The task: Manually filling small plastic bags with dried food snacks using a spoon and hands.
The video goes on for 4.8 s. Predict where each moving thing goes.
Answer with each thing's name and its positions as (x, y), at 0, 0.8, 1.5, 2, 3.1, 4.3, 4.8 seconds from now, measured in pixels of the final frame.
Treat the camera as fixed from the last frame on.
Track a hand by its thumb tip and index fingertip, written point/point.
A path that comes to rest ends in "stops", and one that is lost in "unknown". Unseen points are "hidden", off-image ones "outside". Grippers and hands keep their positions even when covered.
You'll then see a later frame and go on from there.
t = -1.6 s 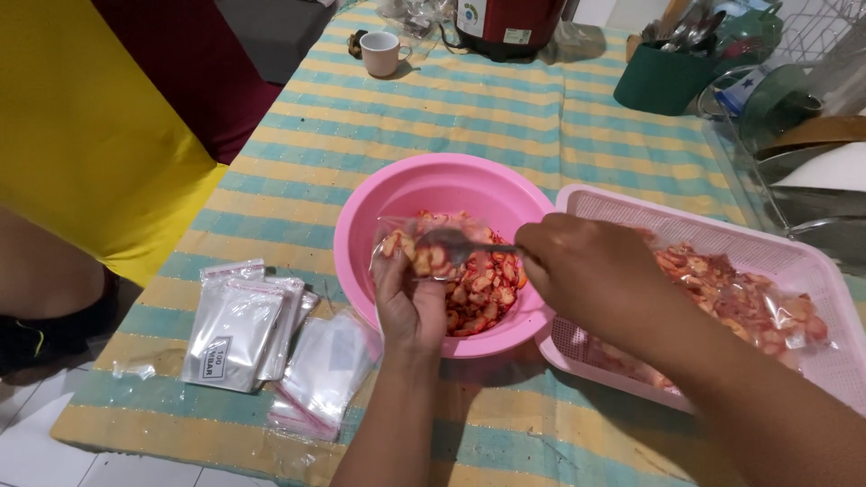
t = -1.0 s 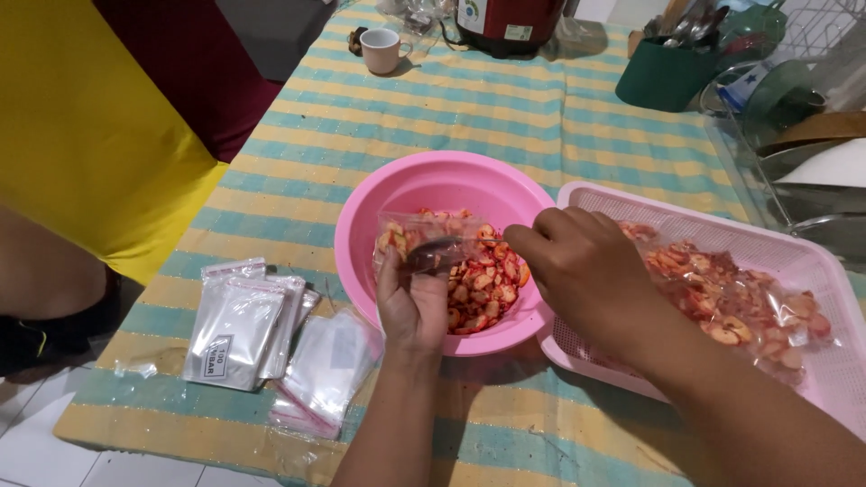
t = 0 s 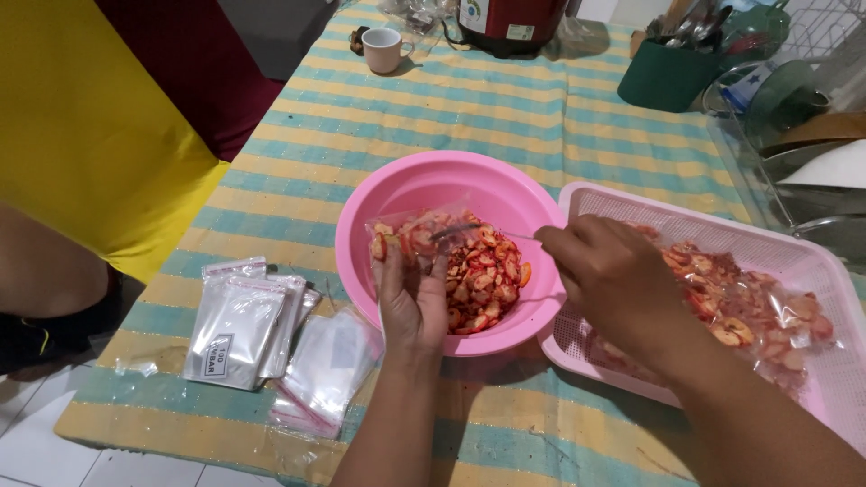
metal spoon: (487, 233) (486, 245) (534, 229) (502, 267) (441, 276) stops
small clear bag of snacks: (414, 237) (410, 246) (406, 248) (399, 252) (488, 257) (514, 275) (520, 286)
left hand: (390, 247)/(385, 236) (363, 250)/(385, 227) (387, 255)/(382, 231) (370, 248)/(390, 233) (487, 264)/(472, 232) (512, 284)/(501, 274) (500, 281)/(501, 269)
right hand: (552, 248)/(536, 242) (548, 260)/(531, 250) (590, 253)/(585, 236) (531, 267)/(531, 270) (523, 232)/(532, 215) (525, 282)/(526, 262) (530, 281)/(534, 265)

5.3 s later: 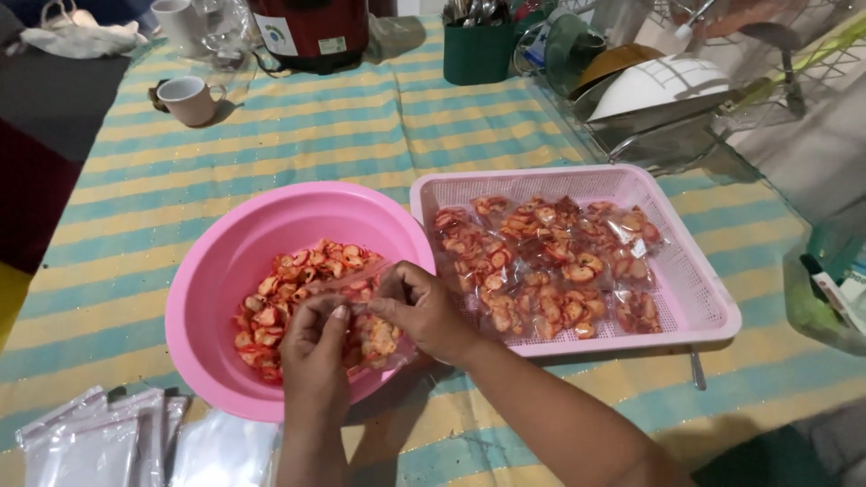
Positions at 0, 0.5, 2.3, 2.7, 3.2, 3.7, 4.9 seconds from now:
small clear bag of snacks: (369, 322) (369, 326) (381, 325) (401, 308) (378, 330) (380, 320) (389, 323)
right hand: (375, 308)/(385, 304) (376, 301)/(385, 293) (384, 304)/(385, 290) (400, 285)/(411, 283) (383, 320)/(367, 306) (401, 289)/(413, 248) (381, 300)/(382, 293)

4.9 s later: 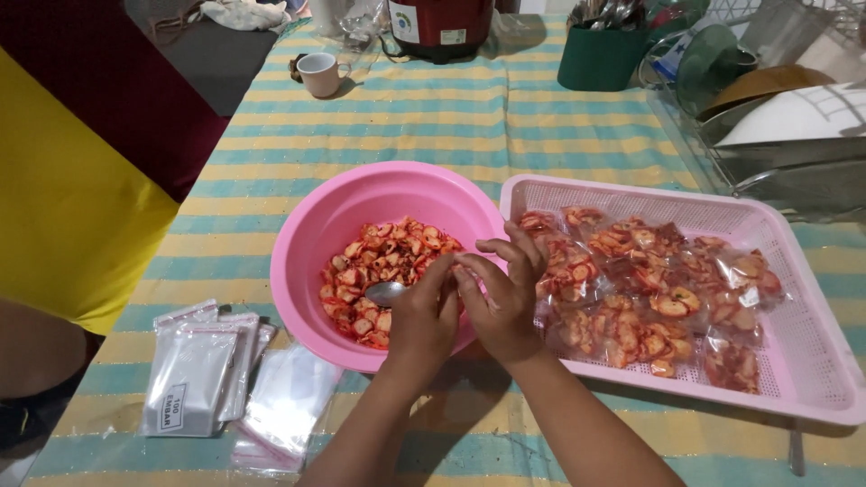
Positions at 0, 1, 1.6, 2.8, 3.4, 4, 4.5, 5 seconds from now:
small clear bag of snacks: (457, 287) (468, 286) (465, 289) (439, 281) (456, 278) (460, 288) (462, 288) (468, 285)
left hand: (454, 285)/(462, 259) (458, 287)/(468, 263) (458, 285)/(468, 263) (416, 261)/(427, 256) (432, 269)/(433, 247) (429, 273)/(439, 260) (425, 282)/(437, 273) (432, 283)/(439, 285)
right hand: (454, 263)/(457, 257) (485, 258)/(479, 263) (475, 257)/(474, 261) (543, 217)/(549, 220) (477, 261)/(478, 250) (488, 263)/(485, 251) (494, 272)/(484, 259) (492, 266)/(490, 265)

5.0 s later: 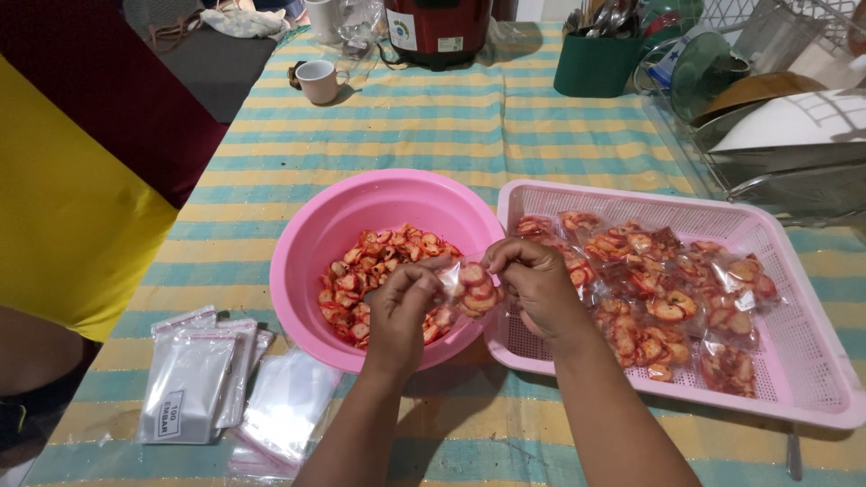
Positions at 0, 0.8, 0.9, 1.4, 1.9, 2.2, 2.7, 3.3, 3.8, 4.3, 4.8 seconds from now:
small clear bag of snacks: (468, 288) (449, 269) (449, 269) (451, 270) (446, 263) (448, 266) (456, 249) (441, 262) (448, 270) (450, 270) (456, 274)
left hand: (432, 286)/(439, 288) (456, 289)/(429, 265) (456, 289)/(429, 265) (445, 285)/(424, 259) (431, 279)/(413, 252) (435, 282)/(419, 256) (435, 277)/(433, 257) (431, 275)/(425, 245) (440, 282)/(432, 253) (443, 287)/(439, 258) (454, 288)/(447, 250)
right hand: (492, 269)/(490, 268) (468, 266)/(467, 240) (463, 266)/(462, 249) (480, 260)/(471, 255) (500, 253)/(482, 246) (478, 263)/(469, 250) (466, 270)/(471, 238) (478, 259)/(481, 234) (471, 262)/(470, 250) (476, 261)/(476, 238) (475, 263)/(481, 242)

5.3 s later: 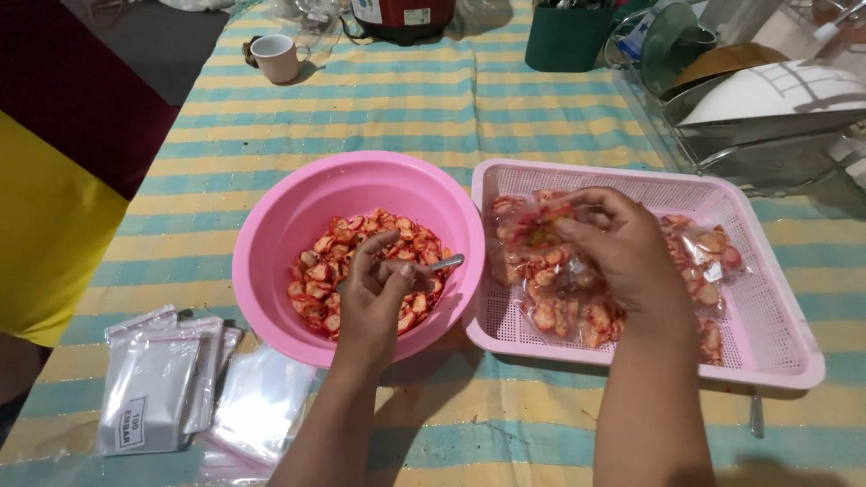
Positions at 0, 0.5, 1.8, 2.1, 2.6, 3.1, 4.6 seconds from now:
small clear bag of snacks: (534, 227) (499, 304) stops
small empty clear plastic bag: hidden hidden (268, 396) (268, 396) (276, 392) (357, 418) (422, 400)
left hand: (407, 270)/(395, 235) (415, 271)/(403, 234) (315, 429)/(302, 399) (315, 427)/(303, 405) (302, 427)/(298, 420) (329, 436)/(323, 437) (384, 417)/(380, 384)
right hand: (550, 231)/(562, 201) (629, 202)/(631, 208) (437, 389)/(430, 384) (435, 403)/(432, 377) (437, 399)/(430, 372) (441, 404)/(446, 391) (456, 402)/(455, 395)

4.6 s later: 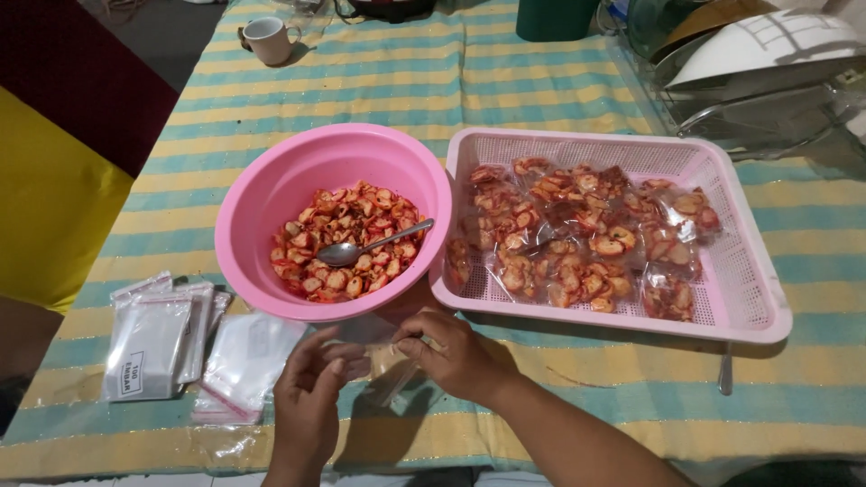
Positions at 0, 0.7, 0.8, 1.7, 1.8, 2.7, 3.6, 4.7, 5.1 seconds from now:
metal spoon: (375, 243) (375, 243) (375, 243) (375, 243) (375, 243) (375, 243) (375, 243) (364, 252) (350, 260)
small empty clear plastic bag: (375, 349) (354, 335) (355, 334) (398, 318) (396, 319) (381, 308) (290, 271) (275, 253) (259, 253)
left hand: (340, 365)/(339, 337) (321, 339)/(327, 339) (301, 340)/(309, 342) (393, 343)/(387, 317) (397, 345)/(390, 317) (354, 321)/(345, 281) (251, 255)/(248, 240) (212, 247)/(219, 233) (186, 253)/(197, 241)
right hand: (401, 347)/(402, 342) (402, 349)/(408, 340) (401, 353)/(405, 342) (425, 381)/(371, 318) (422, 387)/(366, 327) (387, 361)/(363, 337) (411, 340)/(388, 308) (389, 251)/(397, 248) (387, 256)/(376, 257)

